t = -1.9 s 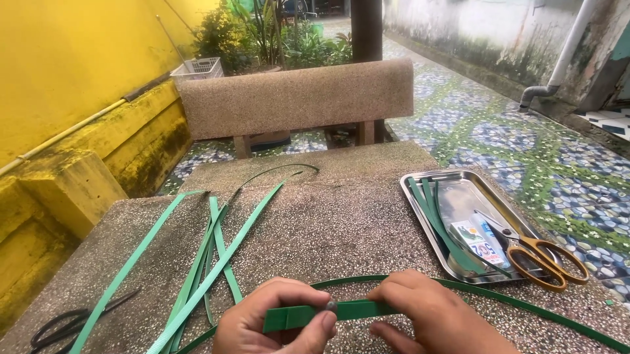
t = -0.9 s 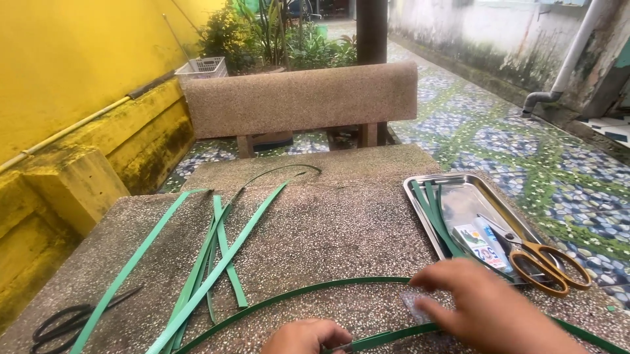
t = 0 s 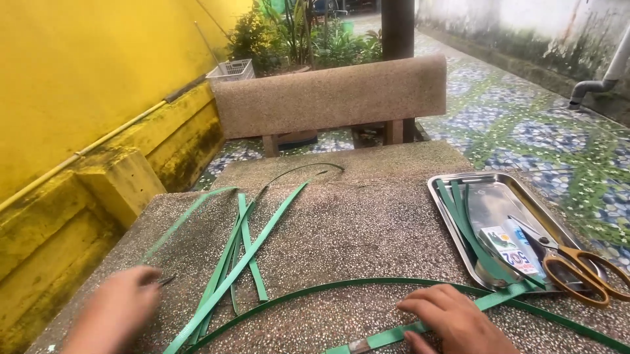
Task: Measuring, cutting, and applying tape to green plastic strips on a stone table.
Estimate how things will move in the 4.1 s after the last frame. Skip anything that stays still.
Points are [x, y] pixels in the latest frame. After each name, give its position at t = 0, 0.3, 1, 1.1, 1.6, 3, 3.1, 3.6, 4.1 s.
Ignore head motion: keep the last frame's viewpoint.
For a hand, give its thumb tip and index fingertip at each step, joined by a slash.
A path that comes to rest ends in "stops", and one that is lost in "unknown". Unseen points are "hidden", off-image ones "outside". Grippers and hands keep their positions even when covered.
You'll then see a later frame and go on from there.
green plastic strip with taped joint: [418, 327] [416, 327] [409, 330] [407, 330] [408, 331] [408, 329] [409, 328] [388, 328] [475, 317]
black scissors: [165, 281] [165, 281] [165, 281] [160, 284] [135, 296] [461, 270] [456, 264] [431, 290] [414, 309]
long light green plastic strip: [162, 239] [76, 262] [155, 272] [160, 275] [139, 279] stops
left hand: [155, 290]/[164, 277] [84, 282]/[65, 272] [160, 298]/[156, 277] [162, 288]/[163, 278] [136, 292]/[147, 293] [355, 343]/[349, 323] [354, 353]/[346, 333] [354, 347]/[355, 343] [356, 352]/[356, 347]
right hand: [402, 338]/[395, 306] [404, 328]/[400, 301] [404, 332]/[399, 312] [404, 333]/[399, 312] [403, 329]/[400, 313] [442, 279]/[420, 270] [444, 271]/[418, 264] [407, 307]/[398, 295] [394, 323]/[385, 312]

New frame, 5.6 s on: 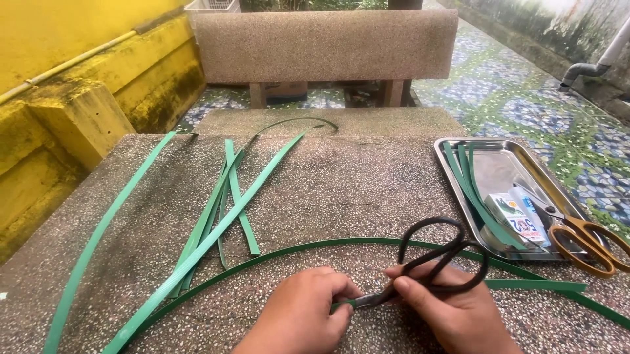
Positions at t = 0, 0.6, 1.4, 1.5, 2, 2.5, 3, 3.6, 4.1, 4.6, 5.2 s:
green plastic strip with taped joint: [492, 284] [437, 270] [433, 278] [432, 280] [400, 276] [369, 288] [341, 283] [400, 283] stops
black scissors: [425, 268] [504, 230] [512, 227] [510, 229] [471, 239] [431, 261] [492, 233] [546, 245] [527, 243] [537, 252] [548, 252]
left hand: [349, 309]/[359, 305] [376, 271]/[379, 256] [328, 246]/[342, 245] [320, 240]/[338, 244] [306, 230]/[330, 239] [293, 232]/[326, 241] [340, 241]/[373, 249] [394, 292]/[399, 304] [387, 293]/[375, 307] [382, 296]/[379, 312] [383, 296]/[388, 314]
right hand: [399, 285]/[388, 271] [475, 244]/[458, 232] [472, 238]/[455, 221] [464, 241]/[445, 218] [473, 238]/[423, 242] [422, 267]/[395, 269] [478, 243]/[450, 239] [521, 261]/[491, 234] [497, 256]/[469, 240] [507, 269]/[482, 241] [520, 270]/[500, 240]

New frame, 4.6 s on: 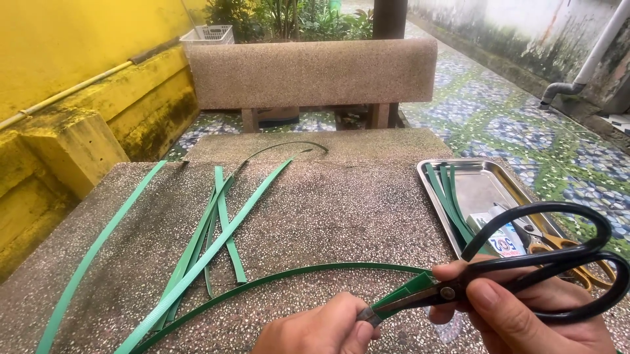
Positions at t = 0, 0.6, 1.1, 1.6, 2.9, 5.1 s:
green plastic strip with taped joint: [379, 310] [379, 314] [379, 315] [372, 308] hidden [309, 308]
black scissors: [507, 273] [517, 273] [522, 281] [507, 280] [499, 272] hidden
right hand: [480, 291]/[457, 263] [492, 292]/[474, 262] [483, 291]/[454, 269] [483, 296]/[464, 267] [485, 280]/[468, 271] unknown

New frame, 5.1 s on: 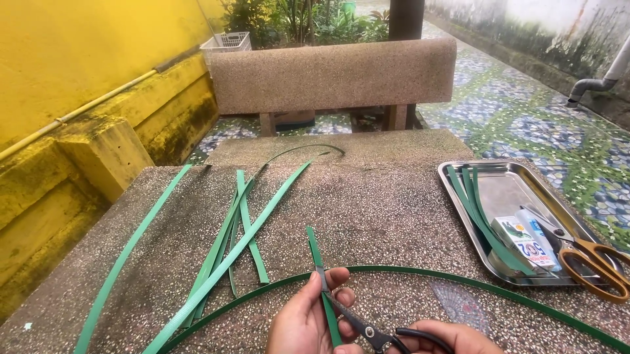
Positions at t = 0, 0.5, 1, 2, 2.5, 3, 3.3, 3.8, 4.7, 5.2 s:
green plastic strip with taped joint: [329, 310] [331, 310] [330, 309] [338, 280] [360, 299] [358, 302] [356, 311] [230, 338] stops
black scissors: hidden hidden [388, 332] [440, 319] [439, 327] [438, 332] [439, 337] [437, 342] stops
left hand: [315, 275]/[351, 276] [320, 280]/[351, 278] [321, 277]/[357, 273] [345, 291]/[367, 299] [356, 314]/[363, 320] [352, 310]/[349, 327] [344, 315]/[342, 338] [340, 321]/[329, 345] [341, 327]/[330, 344] [340, 327]/[325, 348]

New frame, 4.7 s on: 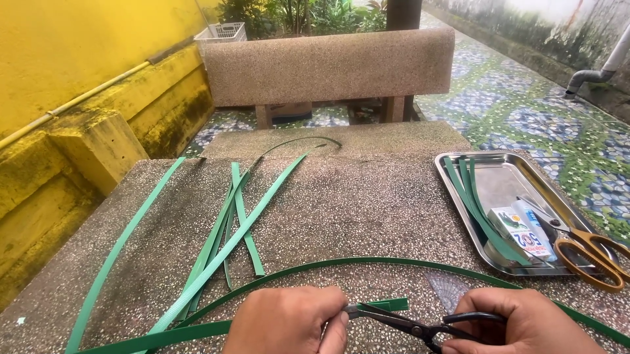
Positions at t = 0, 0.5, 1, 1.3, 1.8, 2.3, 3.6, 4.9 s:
green plastic strip with taped joint: [226, 327] [226, 325] [228, 324] [237, 322] [243, 330] [245, 328] [234, 320] [264, 252]
black scissors: [431, 333] [431, 335] [430, 336] [436, 346] [439, 353] outside outside [423, 330]
left hand: [337, 317]/[326, 334] [335, 318]/[321, 338] [337, 323]/[330, 340] [346, 330]/[337, 350] [362, 347]/outside [358, 345]/outside [354, 345]/outside [342, 286]/[359, 298]
right hand: [445, 347]/[454, 339] [446, 349]/[456, 341] [447, 349]/[463, 342] [448, 353]/[471, 347] outside/[479, 350] outside/[467, 348] outside [440, 337]/[428, 334]

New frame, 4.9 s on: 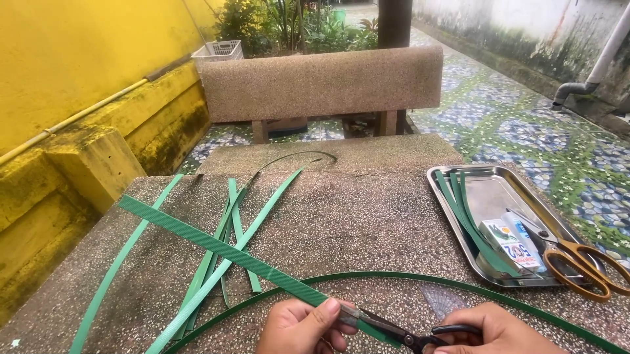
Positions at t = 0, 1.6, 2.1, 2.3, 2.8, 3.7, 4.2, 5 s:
green plastic strip with taped joint: [261, 268] [253, 253] [252, 245] [257, 247] [258, 245] [277, 266] [284, 273] [294, 278]
black scissors: [419, 343] [413, 347] [412, 347] [412, 349] [416, 339] [427, 318] [423, 278] [436, 285]
left hand: [338, 300]/[355, 313] [338, 311]/[346, 313] [341, 314]/[348, 314] [340, 315]/[346, 313] [338, 308]/[344, 314] [336, 303]/[334, 319] [350, 312]/[359, 326] [359, 316]/[370, 335]

